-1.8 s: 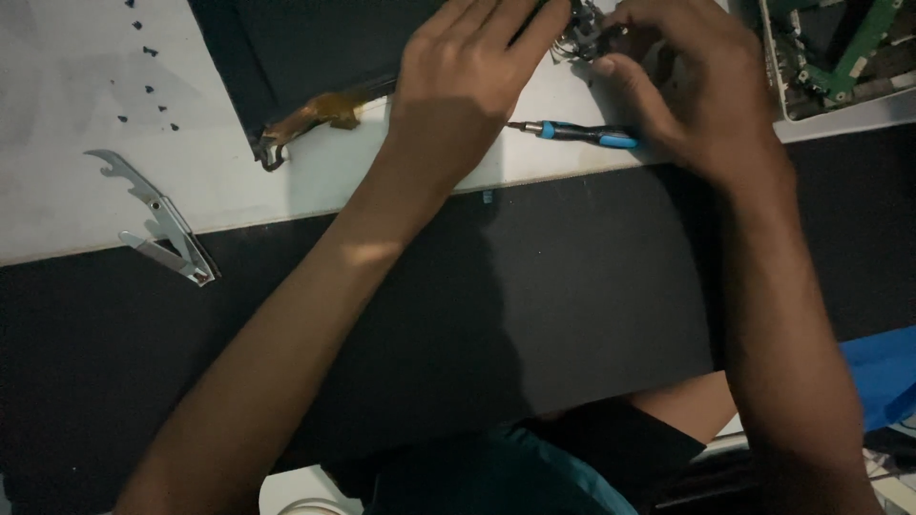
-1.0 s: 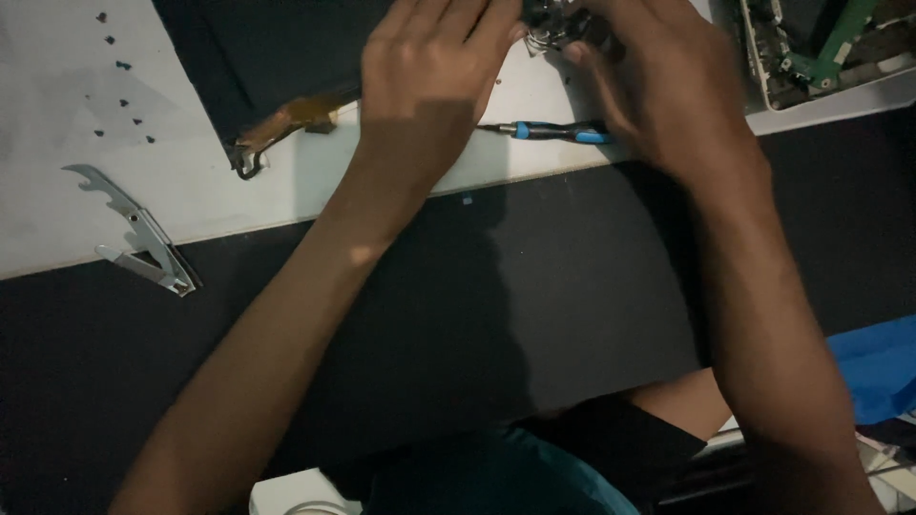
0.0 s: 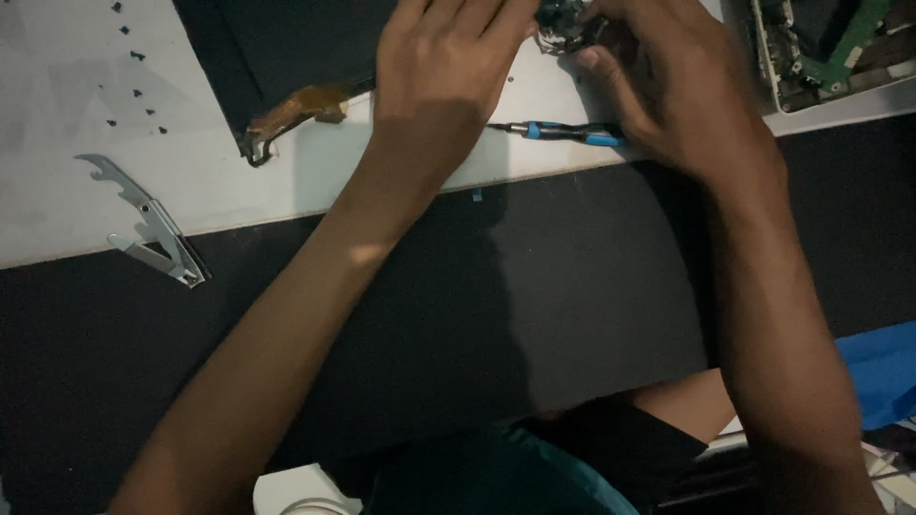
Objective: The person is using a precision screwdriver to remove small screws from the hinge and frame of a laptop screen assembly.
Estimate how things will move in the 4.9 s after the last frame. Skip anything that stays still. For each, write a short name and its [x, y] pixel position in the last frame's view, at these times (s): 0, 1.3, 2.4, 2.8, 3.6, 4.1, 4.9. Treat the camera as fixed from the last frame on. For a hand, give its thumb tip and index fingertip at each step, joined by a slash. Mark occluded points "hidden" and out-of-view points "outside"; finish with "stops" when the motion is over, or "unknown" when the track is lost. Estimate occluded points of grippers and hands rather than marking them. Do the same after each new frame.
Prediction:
small metal laptop hinge: [575, 27] [575, 27] [575, 26] [574, 34] [602, 13] [590, 30] [580, 44]
left hand: [531, 7]/outside [523, 23]/[539, 2] [533, 31]/[529, 14] [554, 29]/[537, 6] [527, 34]/outside [555, 31]/[540, 3] [538, 40]/outside
right hand: [587, 53]/[586, 19] [582, 50]/[587, 19] [589, 44]/[590, 13] [591, 47]/[582, 20] [620, 57]/[626, 5] [550, 140]/[547, 124] [592, 31]/[590, 14]

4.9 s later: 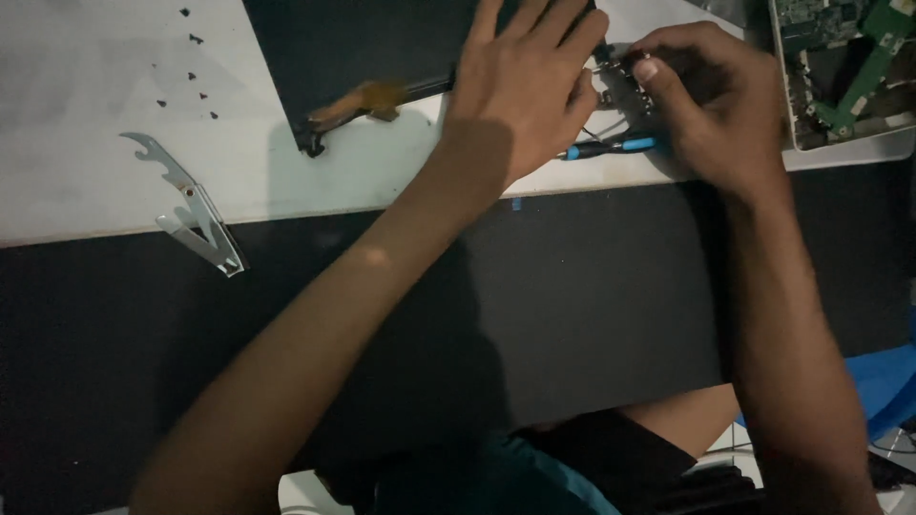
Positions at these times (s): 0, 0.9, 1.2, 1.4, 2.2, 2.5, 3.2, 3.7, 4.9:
black laptop screen panel with cables: [384, 37] [393, 24] [391, 21] [390, 22] [389, 21] [390, 21] [393, 19] [393, 20] [388, 26]
small metal laptop hinge: [633, 72] [691, 23] [699, 12] stops
small metal laptop hinge: [604, 99] [604, 99] [614, 91] [616, 96] [650, 64] [645, 72] [647, 70] [631, 72] [618, 52]
left hand: [585, 64]/[593, 26] [590, 59]/[574, 1] [585, 69]/[571, 10] [568, 41]/[566, 12] [588, 64]/[566, 9] [588, 63]/[565, 17] [569, 18]/outside [536, 10]/outside [550, 39]/outside
right hand: [639, 61]/[637, 45] [713, 56]/[709, 29] [630, 127]/[620, 77] [645, 99]/[630, 81] [674, 64]/[668, 40] [663, 81]/[670, 63] [668, 87]/[670, 76] [664, 99]/[655, 98] [660, 62]/[639, 45]

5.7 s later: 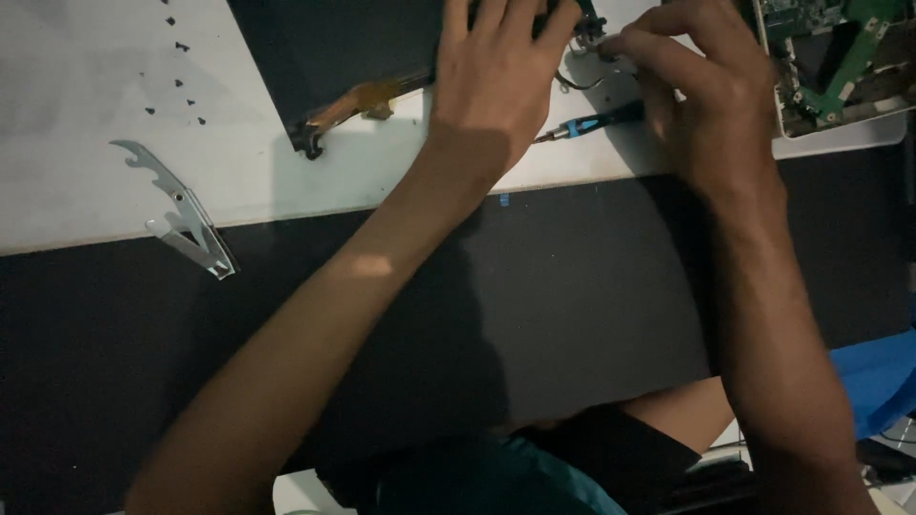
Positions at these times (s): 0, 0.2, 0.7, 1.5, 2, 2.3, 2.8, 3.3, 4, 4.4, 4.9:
left hand: [528, 42]/outside [531, 45]/[565, 2] [530, 47]/[565, 3] [539, 53]/[566, 11] [556, 59]/[567, 5] [555, 55]/[570, 15] [558, 62]/[575, 29] [559, 65]/[575, 23] [561, 50]/[574, 27] [556, 59]/[575, 29] [553, 62]/[570, 31]
right hand: [646, 38]/[615, 39] [632, 48]/[610, 45] [620, 64]/[626, 45] [630, 41]/[625, 21] [632, 71]/[620, 17] [612, 74]/[616, 28] [607, 59]/[607, 6] [606, 57]/[591, 22] [615, 45]/[594, 25] [619, 38]/[592, 23] [616, 31]/[594, 15]

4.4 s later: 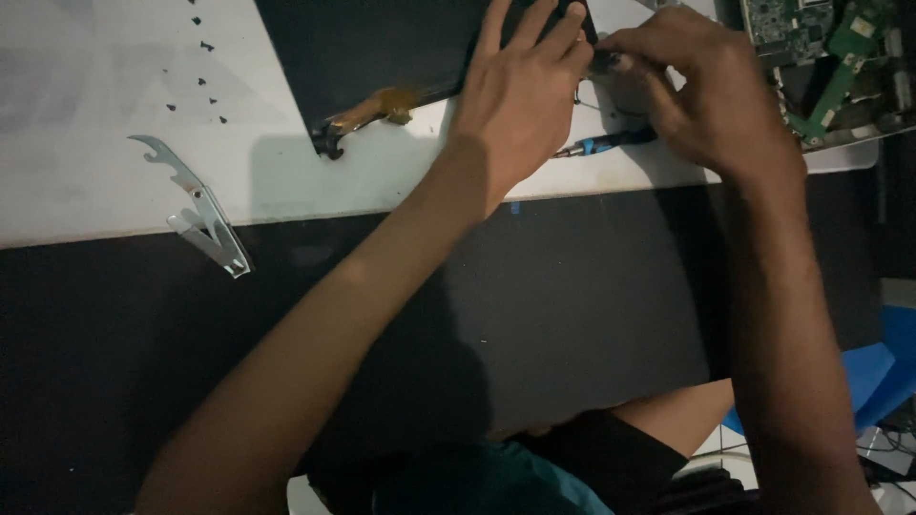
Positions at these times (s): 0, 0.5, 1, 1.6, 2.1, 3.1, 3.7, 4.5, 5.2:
black laptop screen panel with cables: [401, 40] [395, 43] [395, 47] [396, 43] [394, 44] [399, 19] [396, 42] [393, 44] [387, 42]
small metal laptop hinge: [608, 60] [600, 51] [599, 46] [610, 46] [599, 50] [602, 60] [608, 66] [601, 42] [601, 42]
left hand: [565, 76]/[584, 49] [563, 79]/[579, 50] [562, 76]/[581, 51] [562, 73]/[581, 49] [562, 73]/[581, 43] [566, 78]/[578, 44] [557, 59]/[577, 3] [539, 15]/outside [561, 34]/outside
right hand: [628, 60]/[603, 44] [624, 53]/[603, 37] [621, 52]/[597, 23] [614, 72]/[626, 24] [628, 73]/[613, 28] [617, 53]/[625, 73] [637, 72]/[629, 61] [676, 77]/[668, 57] [638, 128]/[649, 121]

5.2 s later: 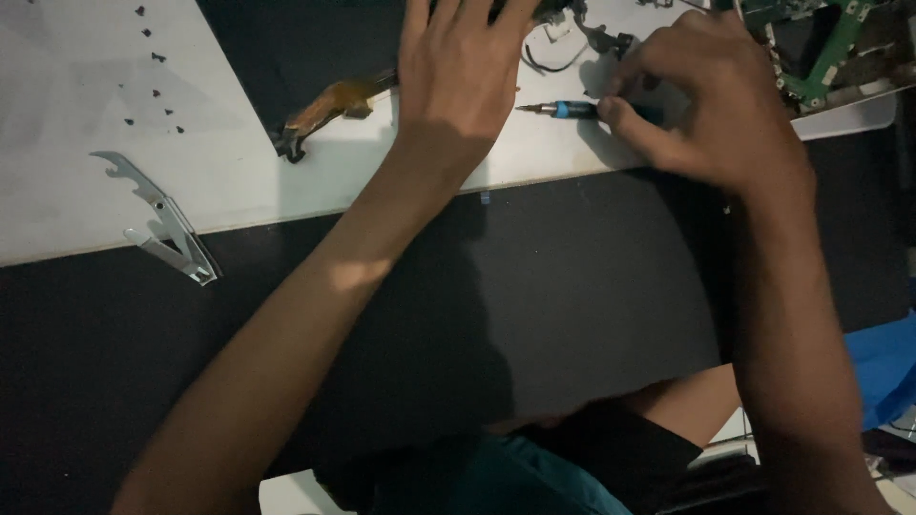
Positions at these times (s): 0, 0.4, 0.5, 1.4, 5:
blue and black precision screwdriver: [590, 110] [633, 93] [678, 55] [631, 56] [658, 88]
black laptop screen panel with cables: [341, 36] [340, 31] [341, 30] [356, 21] hidden
left hand: [524, 11]/outside [499, 5]/outside [494, 5]/outside [520, 12]/outside unknown
right hand: [610, 104]/[621, 95] [657, 101]/[636, 88] [706, 69]/[675, 61] [608, 64]/[600, 38] [399, 151]/[375, 103]

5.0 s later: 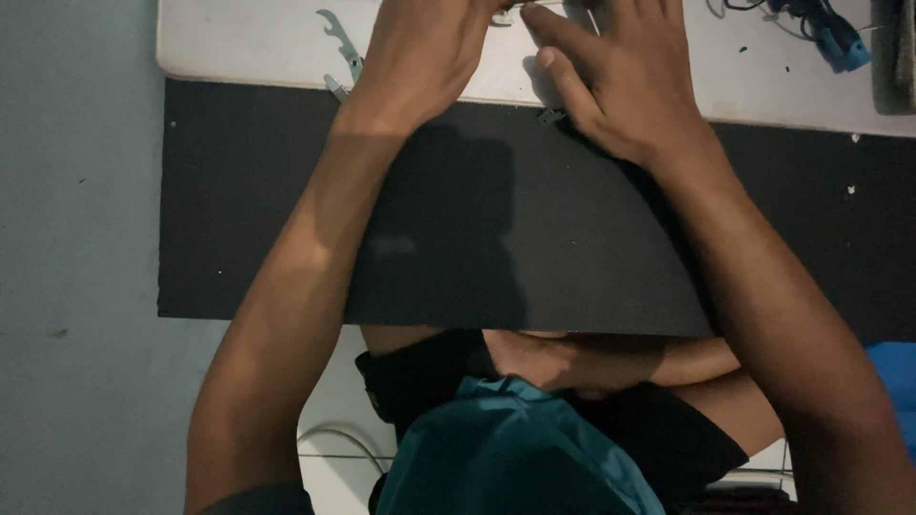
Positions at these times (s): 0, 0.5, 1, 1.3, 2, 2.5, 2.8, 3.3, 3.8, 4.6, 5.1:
small metal laptop hinge: hidden hidden hidden hidden hidden hidden hidden hidden hidden [589, 9] outside
right hand: [545, 58]/[527, 11] [539, 61]/outside [540, 59]/outside [544, 62]/[530, 1] [547, 52]/outside [542, 50]/outside [544, 48]/outside [537, 55]/outside [544, 64]/outside [606, 38]/[603, 9] [550, 41]/[560, 15]

